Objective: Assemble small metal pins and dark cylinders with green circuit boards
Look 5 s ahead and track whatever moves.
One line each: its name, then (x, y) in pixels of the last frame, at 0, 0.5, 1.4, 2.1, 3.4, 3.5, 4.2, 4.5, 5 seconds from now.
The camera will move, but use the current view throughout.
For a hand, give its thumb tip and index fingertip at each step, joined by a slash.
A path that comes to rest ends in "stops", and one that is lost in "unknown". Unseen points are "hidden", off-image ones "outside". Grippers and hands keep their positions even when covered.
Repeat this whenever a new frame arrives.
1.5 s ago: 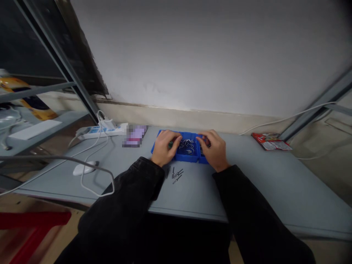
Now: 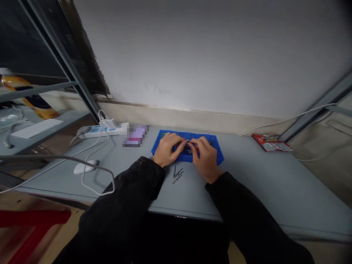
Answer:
metal pin with dark cylinder: (175, 170) (175, 170) (175, 170) (175, 170) (175, 170) (175, 169) (175, 163) (175, 160) (188, 143)
right hand: (191, 144)/(188, 144) (192, 145)/(189, 145) (193, 144)/(190, 144) (197, 141)/(195, 143) (180, 162)/(177, 164) (177, 167)/(174, 170) (178, 168)/(177, 173) (178, 163)/(177, 165) (195, 145)/(191, 146)

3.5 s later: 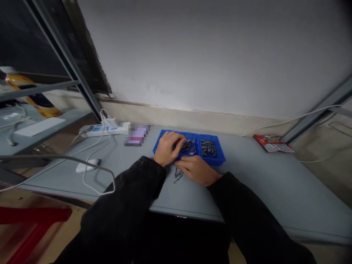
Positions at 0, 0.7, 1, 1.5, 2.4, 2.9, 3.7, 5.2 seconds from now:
metal pin with dark cylinder: (177, 169) (177, 163) (177, 160) (191, 143) stops
left hand: (185, 140)/(185, 142) (186, 141)/(186, 142) (186, 141)/(185, 142) (188, 143)/(187, 144) (190, 147)/(192, 144) (191, 148)/(192, 145) stops
right hand: (179, 167)/(175, 170) (180, 168)/(179, 173) (180, 163)/(178, 165) (196, 145)/(193, 146) (195, 146)/(193, 144) (195, 146)/(193, 143) (194, 147)/(191, 143) (194, 146)/(192, 147)

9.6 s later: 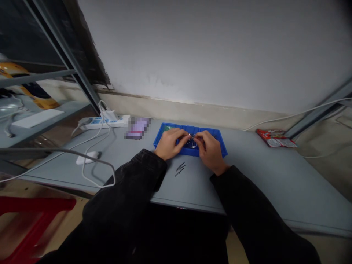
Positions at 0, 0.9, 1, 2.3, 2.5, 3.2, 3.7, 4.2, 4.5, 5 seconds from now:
right hand: (197, 139)/(194, 141) (197, 138)/(194, 141) (197, 138)/(194, 141) (199, 136)/(197, 139) (199, 135)/(197, 138) (201, 132)/(201, 129) (180, 157)/(178, 159) (182, 158)/(180, 162) (178, 159)/(178, 161) (177, 161)/(177, 163)

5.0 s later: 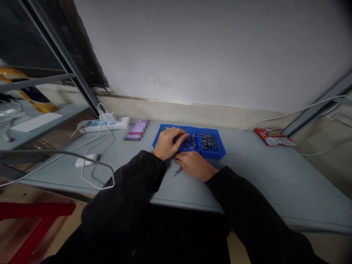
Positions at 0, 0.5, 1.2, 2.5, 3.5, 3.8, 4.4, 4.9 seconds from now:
metal pin with dark cylinder: hidden (178, 161) (179, 159) (190, 135) stops
right hand: (176, 162)/(176, 164) (180, 162)/(178, 164) (179, 159)/(176, 161) (195, 135)/(191, 136) stops

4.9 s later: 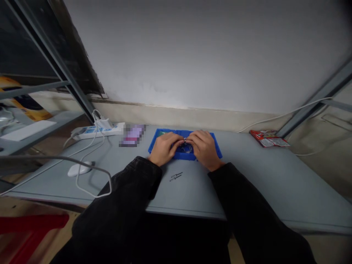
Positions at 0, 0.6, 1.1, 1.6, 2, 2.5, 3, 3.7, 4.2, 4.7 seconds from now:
metal pin with dark cylinder: (177, 175) (177, 175) (177, 175) (177, 175) (177, 175) (173, 174) (176, 176) (176, 171) (182, 146) (183, 142)
right hand: (188, 139)/(186, 143) (192, 136)/(189, 139) (190, 138)/(187, 136) (180, 170)/(177, 173) (176, 170)/(175, 172) (176, 174)/(176, 174) (180, 175)/(180, 178) (181, 171)/(181, 173) (187, 147)/(186, 151) (188, 143)/(184, 143)

